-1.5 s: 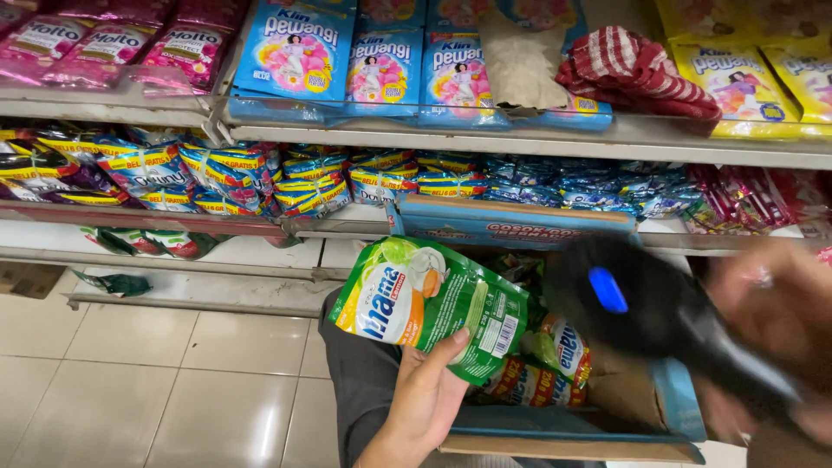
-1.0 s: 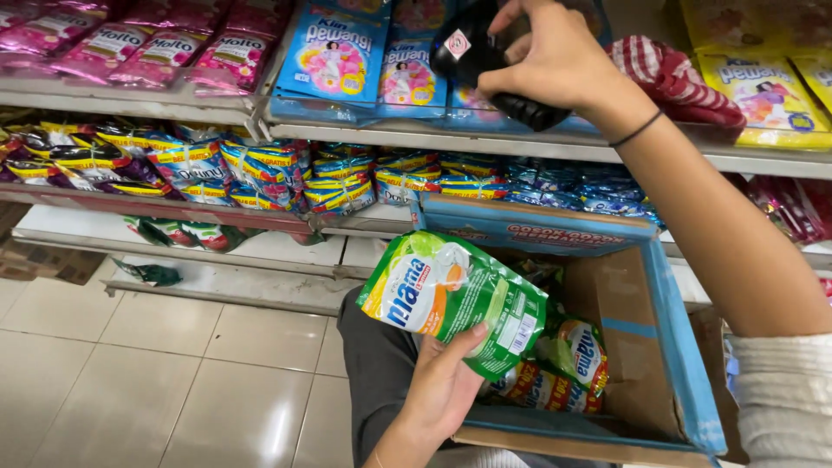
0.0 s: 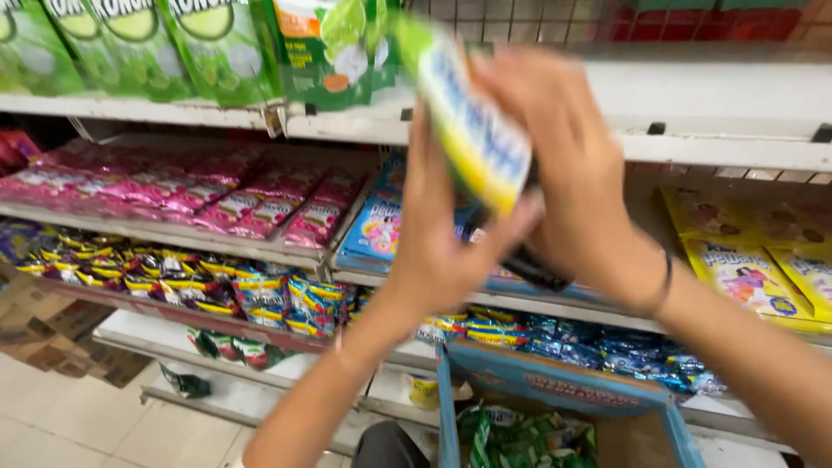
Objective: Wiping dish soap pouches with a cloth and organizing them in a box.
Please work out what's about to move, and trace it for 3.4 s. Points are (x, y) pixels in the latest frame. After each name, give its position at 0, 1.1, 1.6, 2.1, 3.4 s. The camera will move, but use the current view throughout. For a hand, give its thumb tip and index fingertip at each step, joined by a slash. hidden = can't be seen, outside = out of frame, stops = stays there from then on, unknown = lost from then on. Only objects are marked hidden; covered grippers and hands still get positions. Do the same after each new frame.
green Mama Lemon soap pouch: (468, 120) (430, 34) (425, 45) hidden hidden
blue cardboard box: (559, 429) (559, 429) (559, 429) (559, 429) (580, 455)
left hand: (532, 206)/(456, 105) (477, 129)/(471, 62) (476, 139)/(469, 72) (470, 310)/(474, 270) (517, 411)/(519, 382)
right hand: (486, 144)/(492, 77) (469, 11)/(455, 11) (458, 12)/(444, 26) (470, 279)/(466, 263) outside

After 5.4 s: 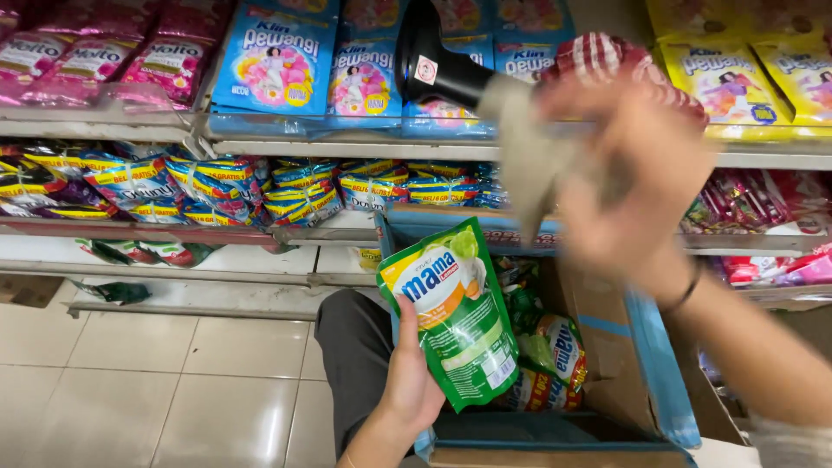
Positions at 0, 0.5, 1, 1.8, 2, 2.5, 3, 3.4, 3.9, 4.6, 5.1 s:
green Mama Lemon soap pouch: (451, 315) (461, 331) (457, 335) (449, 332) (454, 341) (460, 346) (453, 330) (475, 362) (457, 337) (447, 333) (463, 350)
beige wiping cloth: (539, 153) (443, 281) (466, 248) (531, 258) (481, 253) (453, 308) (498, 405) (450, 278) (451, 368) (546, 369) (453, 292)
left hand: (402, 299)/(457, 284) (411, 307)/(458, 295) (405, 308)/(453, 294) (389, 321)/(448, 298) (403, 317)/(456, 300) (404, 322)/(452, 306) (398, 312)/(454, 302) (393, 309)/(476, 306) (375, 311)/(451, 303) (384, 298)/(447, 278) (404, 301)/(463, 293)
right hand: (571, 161)/(584, 146) (452, 320)/(430, 287) (474, 282)/(472, 272) (520, 267)/(499, 247) (499, 292)/(484, 258) (468, 360)/(449, 351) (522, 429)/(520, 435) (480, 333)/(445, 317) (495, 400)/(471, 409) (590, 377)/(580, 386) (487, 342)/(443, 326)

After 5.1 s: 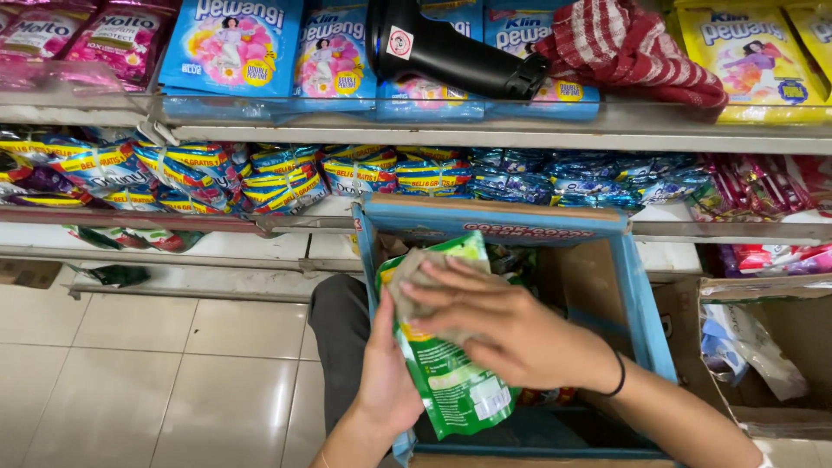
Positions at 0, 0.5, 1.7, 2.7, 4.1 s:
green Mama Lemon soap pouch: (449, 341) (445, 325) (430, 316) (435, 272) (464, 345)
beige wiping cloth: (429, 289) (538, 415) (520, 268) (555, 277) (424, 301)
left hand: (386, 290)/(450, 281) (378, 285)/(447, 270) (342, 292)/(406, 260) (355, 293)/(411, 260) (427, 319)/(466, 301)
right hand: (471, 337)/(423, 320) (584, 367)/(561, 390) (563, 281)/(544, 276) (516, 290)/(522, 300) (447, 352)/(416, 330)

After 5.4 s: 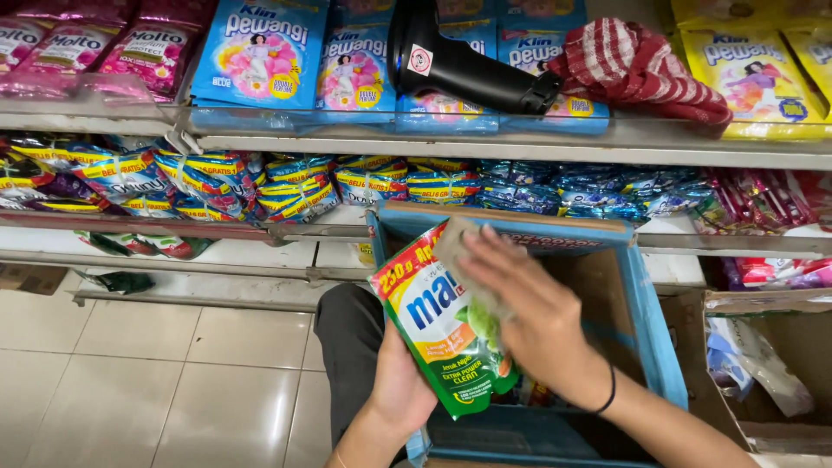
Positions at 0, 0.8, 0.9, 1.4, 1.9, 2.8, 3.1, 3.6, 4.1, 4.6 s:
green Mama Lemon soap pouch: (445, 322) (449, 330) (456, 332) (453, 344) (440, 331) (456, 333) (454, 317) (447, 317) (429, 320) (421, 324)
beige wiping cloth: (465, 257) (455, 273) (441, 318) (430, 347) (462, 279) (466, 251) (438, 379) (442, 374) (449, 353) (463, 291)
left hand: (396, 302)/(447, 283) (416, 307)/(463, 293) (415, 311)/(460, 296) (397, 311)/(451, 294) (408, 314)/(454, 308) (427, 298)/(478, 300) (406, 368)/(440, 312) (400, 315)/(444, 304) (387, 313)/(429, 299) (384, 313)/(425, 298)
right hand: (494, 291)/(461, 261) (491, 302)/(458, 267) (468, 324)/(435, 298) (453, 377)/(414, 364) (485, 300)/(461, 260) (485, 280)/(446, 265) (468, 382)/(423, 391) (487, 382)/(432, 388) (499, 338)/(445, 349) (501, 302)/(465, 289)

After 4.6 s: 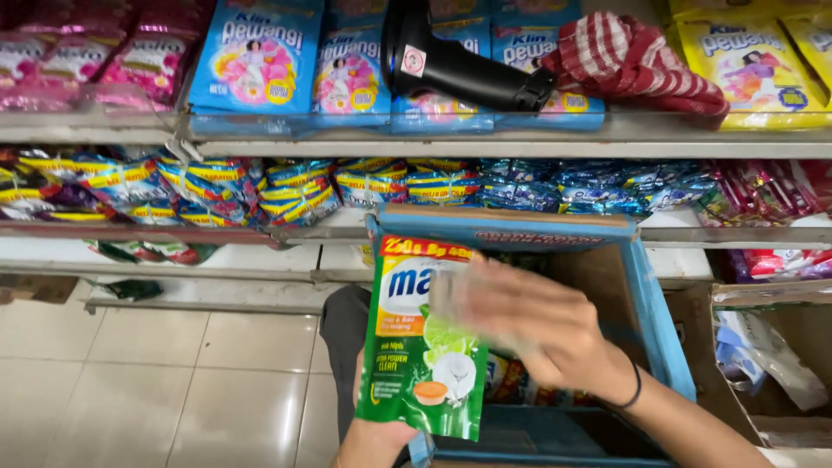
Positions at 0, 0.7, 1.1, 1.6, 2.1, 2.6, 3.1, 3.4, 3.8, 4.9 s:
green Mama Lemon soap pouch: (425, 338) (431, 330) (439, 327) (438, 329) (444, 334) (447, 339) (436, 346) (443, 343) (442, 337) (410, 312)
beige wiping cloth: (465, 306) (449, 441) (445, 350) (467, 284) (505, 357) (481, 462) (463, 298) (467, 400) (530, 283) (486, 364)
left hand: (388, 328)/(429, 312) (400, 321)/(442, 308) (398, 316)/(440, 307) (400, 306)/(441, 293) (411, 315)/(462, 310) (406, 320)/(461, 320) (394, 326)/(434, 310) (396, 322)/(457, 313) (404, 309)/(471, 297) (339, 312)/(421, 244)
right hand: (505, 316)/(467, 304) (498, 455)/(468, 433) (457, 374)/(433, 343) (479, 325)/(461, 292) (525, 356)/(491, 328) outside (470, 331)/(446, 299) outside/(441, 460) (542, 333)/(525, 301) (465, 408)/(437, 399)

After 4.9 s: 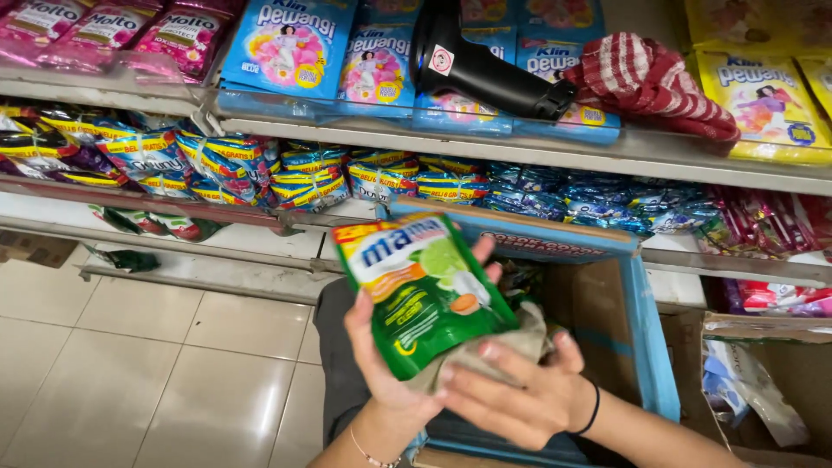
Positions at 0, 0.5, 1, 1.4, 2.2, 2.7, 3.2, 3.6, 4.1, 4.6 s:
green Mama Lemon soap pouch: (422, 294) (329, 318) (374, 292) (350, 295) (369, 288) (474, 305) (461, 318) (471, 344) (457, 335) (446, 327)
beige wiping cloth: (491, 354) (494, 353) (487, 328) (497, 343) (508, 294) (479, 307) (479, 353) (584, 255) (458, 307) (488, 349)
left hand: (353, 286)/(438, 228) (379, 384)/(377, 252) (316, 311)/(358, 215) (328, 338)/(347, 228) (345, 313)/(377, 222) (427, 285)/(481, 257) (403, 270)/(496, 270) (444, 288)/(512, 309) unknown
right hand: (466, 395)/(440, 384) (486, 346)/(473, 318) (492, 342)/(491, 344) (492, 352)/(493, 344) (483, 316)/(473, 312) (488, 330)/(479, 282) (455, 429)/(434, 416) (599, 263)/(604, 228) (450, 377)/(423, 340) (510, 413)/(523, 419)

